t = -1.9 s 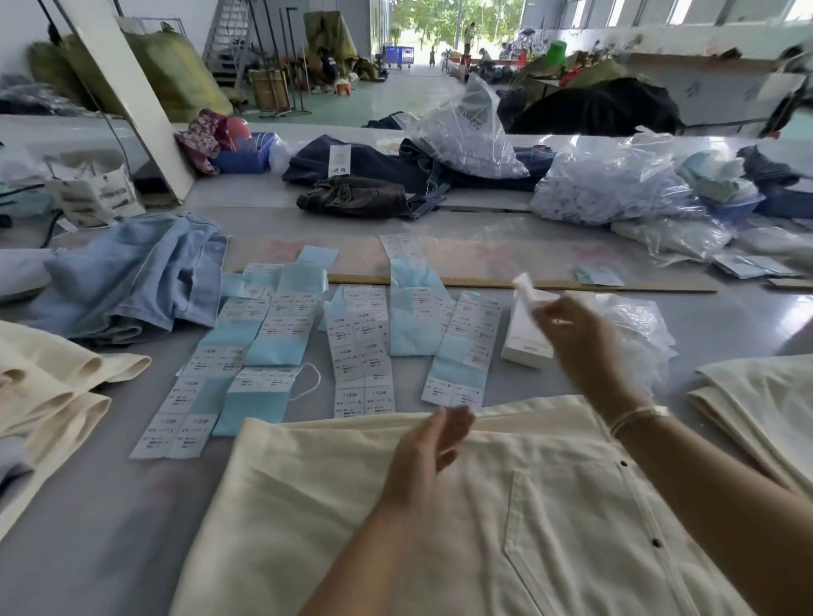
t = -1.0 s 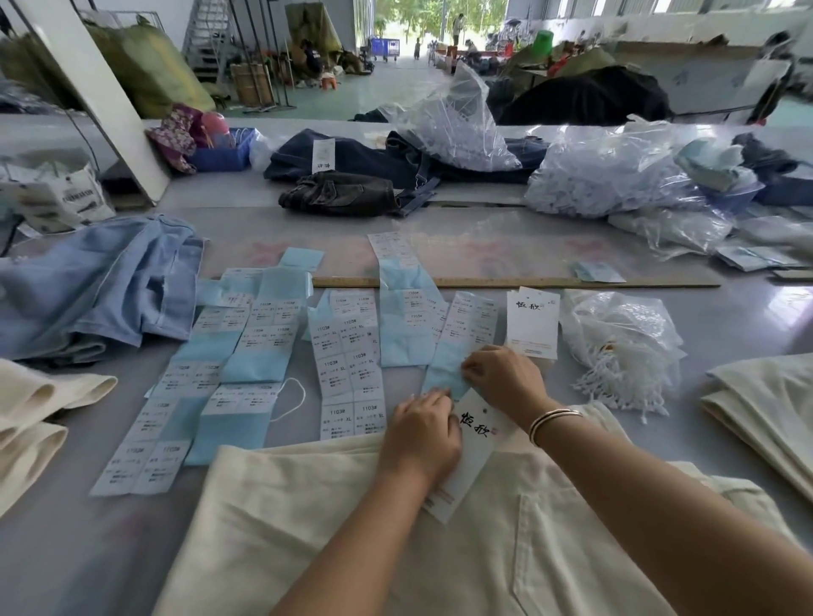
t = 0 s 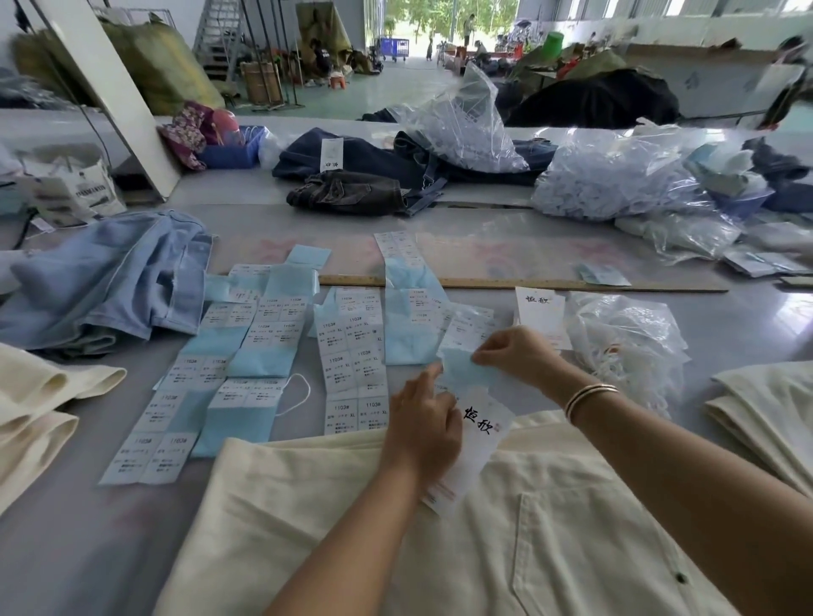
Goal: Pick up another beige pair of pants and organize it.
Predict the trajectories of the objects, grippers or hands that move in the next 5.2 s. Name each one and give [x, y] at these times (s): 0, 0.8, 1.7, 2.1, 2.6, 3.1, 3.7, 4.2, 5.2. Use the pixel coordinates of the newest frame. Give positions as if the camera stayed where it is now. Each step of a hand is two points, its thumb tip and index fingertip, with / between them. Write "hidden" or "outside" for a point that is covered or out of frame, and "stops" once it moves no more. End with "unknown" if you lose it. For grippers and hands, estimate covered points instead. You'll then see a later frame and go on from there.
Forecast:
white hang tag: [470, 445] [462, 436] [441, 442] [443, 451] [452, 462] [465, 470] [546, 422] [523, 449] [461, 524]
small printed sticker: [467, 356] [544, 303] [444, 446] [444, 446] [457, 466] [467, 472] hidden hidden hidden
white tag string: hidden hidden hidden hidden hidden hidden [581, 369] [588, 364] [520, 473]
blue-backed sticker sheet: [462, 343] [471, 346] [467, 361] stops
left hand: [453, 408]/[451, 409] [443, 394]/[447, 397] [411, 433]/[421, 421] [426, 422]/[448, 430] [440, 425]/[439, 436] [453, 433]/[447, 431] [555, 365]/[557, 358] [586, 357]/[568, 360] [494, 498]/[486, 504]
right hand: [469, 357]/[475, 358] [560, 298]/[560, 300] [455, 450]/[451, 434] [438, 466]/[438, 459] [574, 413]/[570, 418] [589, 376]/[593, 381] [599, 347]/[590, 343] [612, 351]/[596, 344] [524, 433]/[505, 432]

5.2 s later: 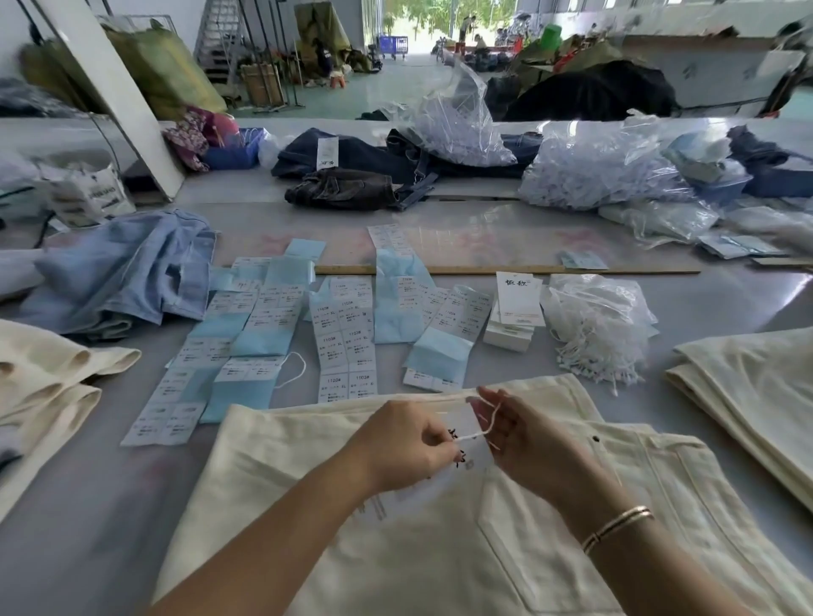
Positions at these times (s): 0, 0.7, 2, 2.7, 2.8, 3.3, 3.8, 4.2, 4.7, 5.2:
beige pants: [451, 533] [451, 533] [451, 533] [443, 508] [438, 508] [451, 510] [459, 506] [467, 515] [509, 559] [509, 559]
white hang tag: [432, 467] [416, 481] [421, 516] [674, 544] [696, 563] [665, 559] [622, 555] [661, 532] [641, 504] [621, 497]
small printed sticker: hidden [413, 484] [421, 513] [678, 547] [697, 566] [665, 563] [621, 559] [661, 535] [646, 516] [626, 492]
white tag string: [485, 425] [469, 416] [455, 456] [679, 442] [683, 444] [629, 429] [619, 429] [627, 421] [674, 430] [684, 442]
left hand: [460, 445]/[455, 451] [441, 454]/[451, 410] [452, 441]/[449, 446] [660, 431]/[654, 419] [679, 441]/[661, 426] [630, 428]/[625, 429] [611, 415]/[620, 414] [590, 404]/[598, 411] [640, 399]/[655, 394] [649, 417]/[660, 401]
right hand: [492, 394]/[473, 392] [458, 415]/[452, 437] [481, 434]/[471, 423] [703, 457]/[691, 459] [694, 460]/[687, 460] [630, 430]/[625, 444] [616, 433]/[615, 439] [695, 448]/[683, 435] [742, 452]/[709, 422] [741, 429]/[677, 389]

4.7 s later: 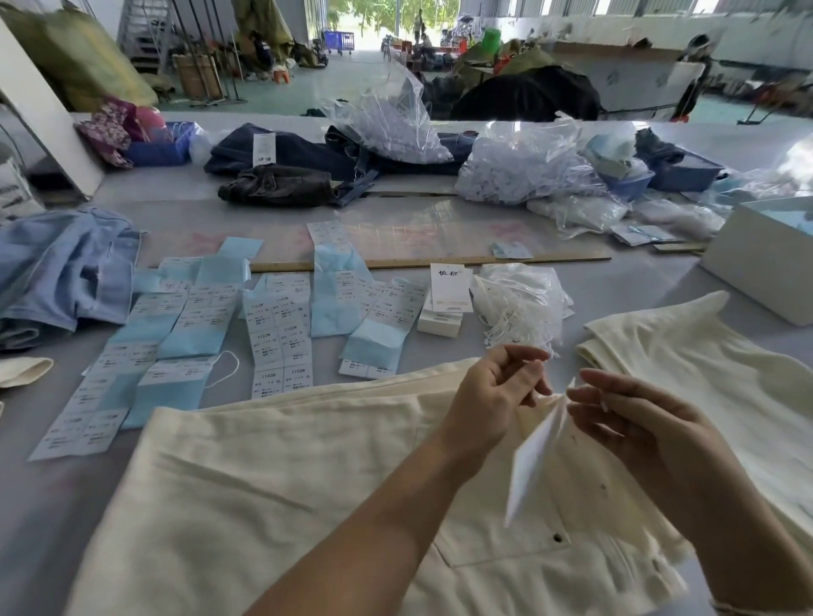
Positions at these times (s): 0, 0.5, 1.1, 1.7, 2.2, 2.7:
white hang tag: [533, 457] [511, 451] [535, 443] [538, 442] [539, 443] hidden
small printed sticker: [539, 468] [515, 446] hidden hidden hidden hidden
white tag string: [559, 391] [559, 398] [560, 400] [558, 401] [558, 400] [532, 393]
left hand: [535, 367]/[546, 362] [536, 381]/[543, 365] [547, 392]/[545, 373] [546, 391]/[543, 370] [551, 392]/[546, 370] [531, 397]/[527, 380]
right hand: [608, 403]/[582, 380] [588, 379]/[556, 355] [575, 389]/[546, 363] [567, 392]/[543, 365] [567, 398]/[542, 370] [544, 403]/[528, 386]

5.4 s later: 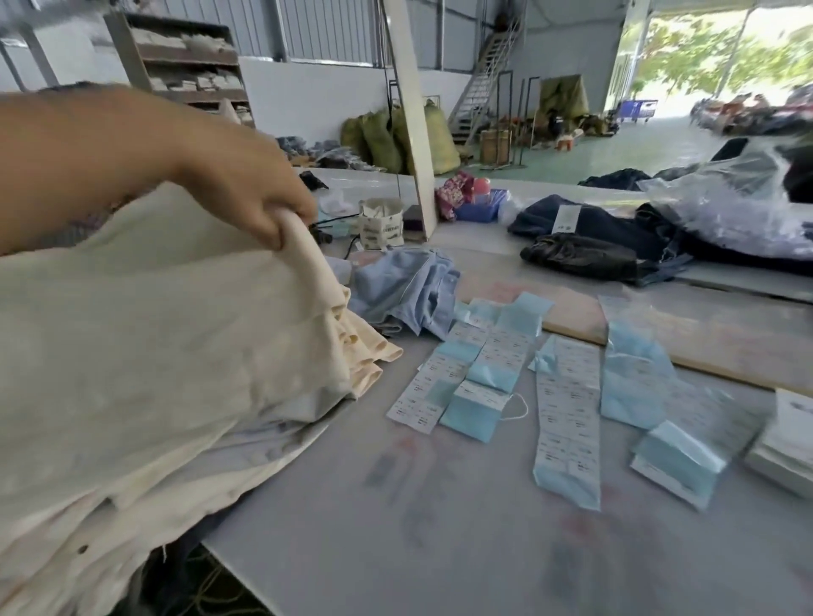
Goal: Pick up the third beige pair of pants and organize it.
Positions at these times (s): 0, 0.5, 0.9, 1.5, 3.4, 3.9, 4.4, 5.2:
beige pants: hidden hidden hidden outside [574, 591] [584, 588] outside outside

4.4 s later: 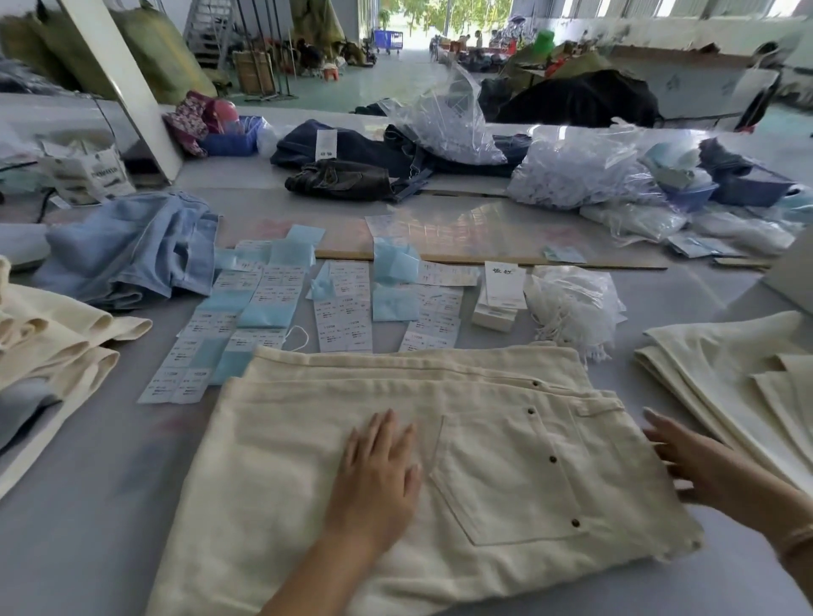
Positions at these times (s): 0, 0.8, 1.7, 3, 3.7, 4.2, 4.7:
white hang tag: [504, 285] [502, 286] [425, 309] [389, 395] [408, 412] [414, 402] [416, 401]
left hand: [416, 467]/[412, 436] [425, 426]/[422, 401] [382, 344]/[409, 353] [395, 355]/[402, 358] [424, 375]/[425, 356] stops
right hand: [639, 418]/[621, 447] [508, 302]/[503, 307] [435, 327]/[441, 324] [414, 343]/[411, 349] [419, 334]/[415, 331] [413, 334]/[415, 331] [435, 330]/[424, 328]

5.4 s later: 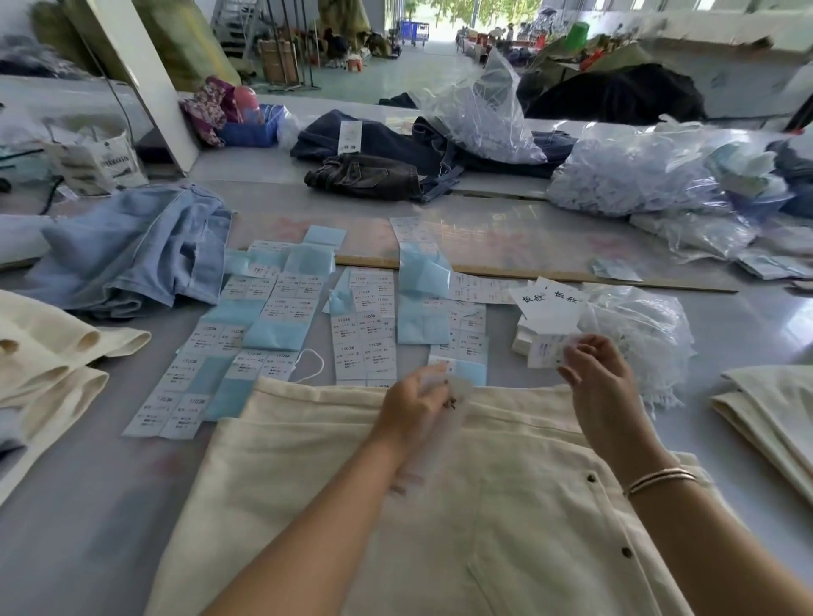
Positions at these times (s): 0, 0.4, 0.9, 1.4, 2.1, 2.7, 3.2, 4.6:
white hang tag: [432, 438] [462, 489] [459, 503] [480, 484] [507, 491] [510, 490] [537, 490] [540, 432]
small printed sticker: [549, 352] [476, 499] [462, 504] [483, 494] [510, 498] [511, 495] hidden hidden
white tag string: hidden hidden hidden hidden [654, 397] [685, 364] [652, 362] [567, 452]
left hand: [444, 391]/[452, 385] [458, 417]/[472, 428] [460, 426]/[479, 449] [479, 440]/[479, 431] [504, 444]/[485, 430] [505, 444]/[494, 439] [536, 437]/[525, 358] [564, 452]/[558, 460]
right hand: [562, 350]/[577, 344] [461, 456]/[460, 461] [452, 468]/[440, 454] [474, 458]/[467, 456] [640, 402]/[652, 416] [695, 344]/[689, 349] [638, 354]/[642, 360] [577, 445]/[537, 454]

